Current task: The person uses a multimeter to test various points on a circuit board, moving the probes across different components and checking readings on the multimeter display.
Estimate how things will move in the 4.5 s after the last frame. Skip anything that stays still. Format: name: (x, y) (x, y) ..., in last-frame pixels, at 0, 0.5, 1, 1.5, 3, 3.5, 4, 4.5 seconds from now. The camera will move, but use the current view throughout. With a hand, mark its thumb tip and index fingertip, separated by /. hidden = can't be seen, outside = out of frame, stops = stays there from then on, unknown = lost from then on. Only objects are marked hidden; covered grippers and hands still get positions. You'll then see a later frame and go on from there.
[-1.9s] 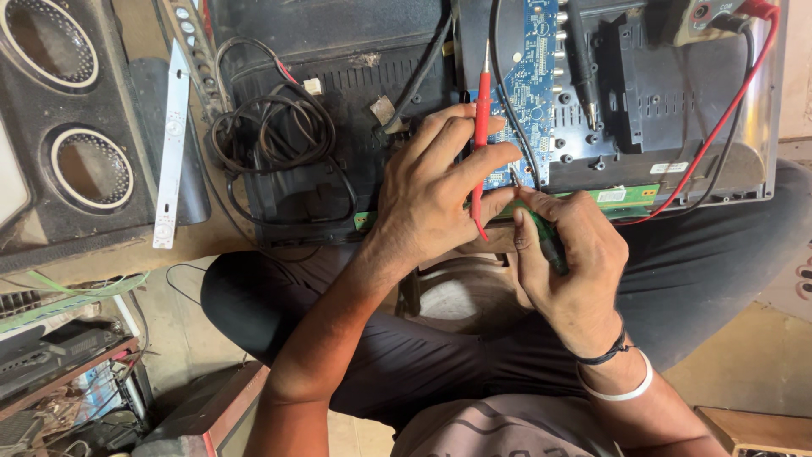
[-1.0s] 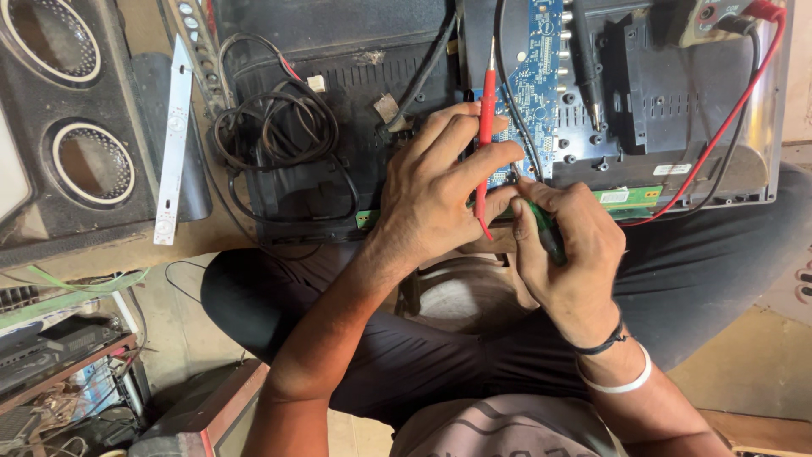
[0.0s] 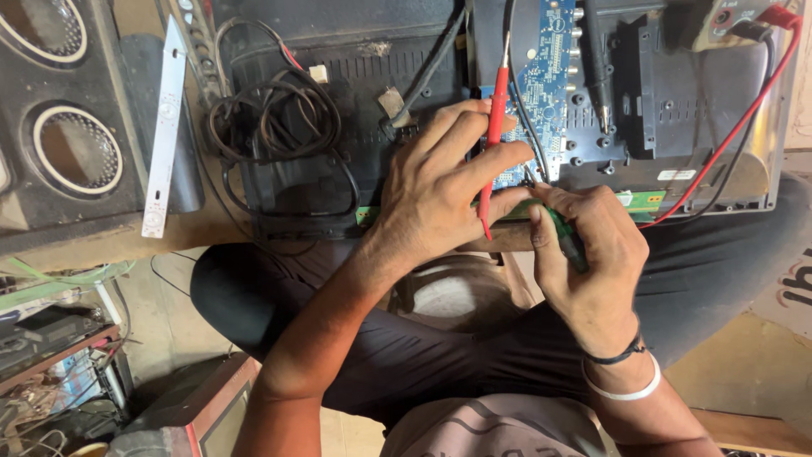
green-handled screwdriver: (560, 226) (562, 226) (556, 220) (562, 218) (564, 205) (563, 224) (565, 226) (560, 212)
left hand: (525, 199)/(525, 152) (518, 198)/(536, 126) (518, 193)/(539, 121) (523, 199)/(539, 128) (526, 199)/(530, 143) stops
right hand: (535, 207)/(546, 195) (540, 213)/(548, 201) (534, 204)/(543, 192) (535, 202)/(542, 186) (539, 188)/(557, 181) (541, 209)/(555, 205) (539, 209)/(553, 201) (536, 198)/(547, 185)

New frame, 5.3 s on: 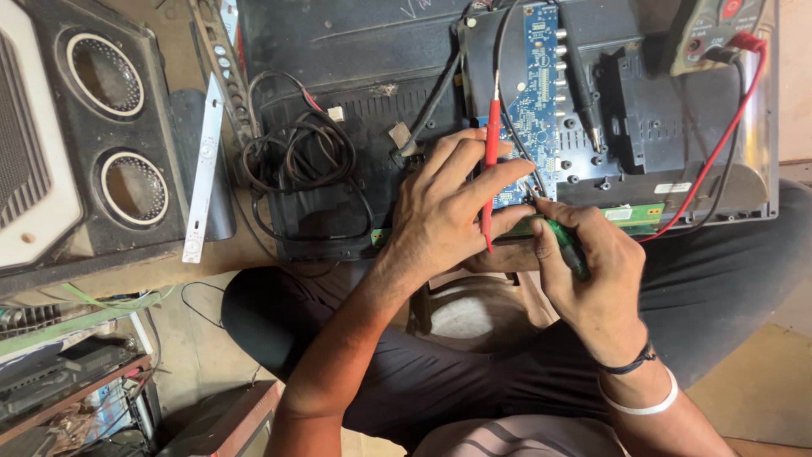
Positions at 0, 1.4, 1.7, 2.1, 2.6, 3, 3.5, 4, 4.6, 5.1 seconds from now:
right hand: (537, 224)/(551, 216) (536, 221)/(553, 214) (535, 222)/(551, 213) (534, 222)/(550, 210) (530, 233)/(536, 196) (530, 215)/(538, 182) (532, 222)/(537, 190) (530, 215)/(535, 183) (529, 223)/(532, 193) (529, 229)/(531, 194)

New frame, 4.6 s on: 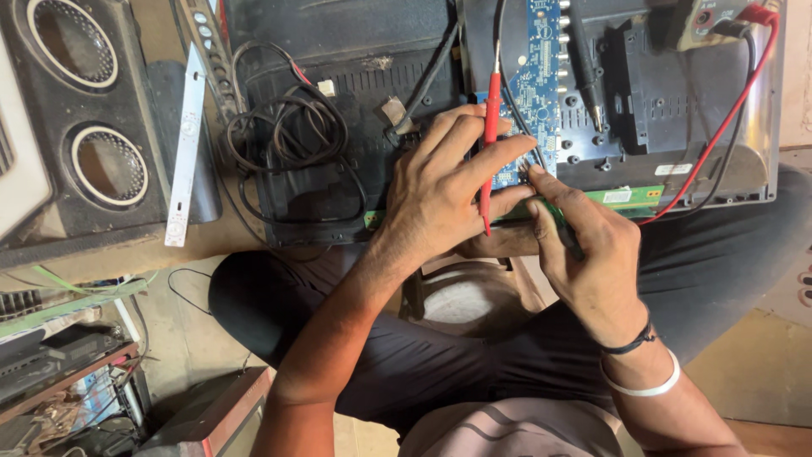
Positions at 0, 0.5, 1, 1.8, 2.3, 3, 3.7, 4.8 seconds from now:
red multimeter probe: (491, 133) (487, 136) (487, 134) (477, 142) (466, 138) (507, 134) (486, 139) (490, 140)
green-handled screwdriver: (557, 216) (555, 219) (552, 214) (542, 220) (570, 229) (569, 219) (559, 228) (555, 223)
left hand: (528, 196)/(530, 138) (528, 197)/(526, 141) (525, 196)/(525, 137) (521, 189)/(521, 147) (507, 195)/(505, 149) (547, 194)/(553, 145) (522, 200)/(526, 148) (525, 203)/(529, 147)
right hand: (531, 203)/(534, 172) (530, 210)/(533, 173) (526, 206)/(532, 173) (557, 215)/(558, 176) (565, 237)/(566, 198) (565, 216)/(561, 179) (539, 225)/(541, 194) (530, 217)/(533, 186)

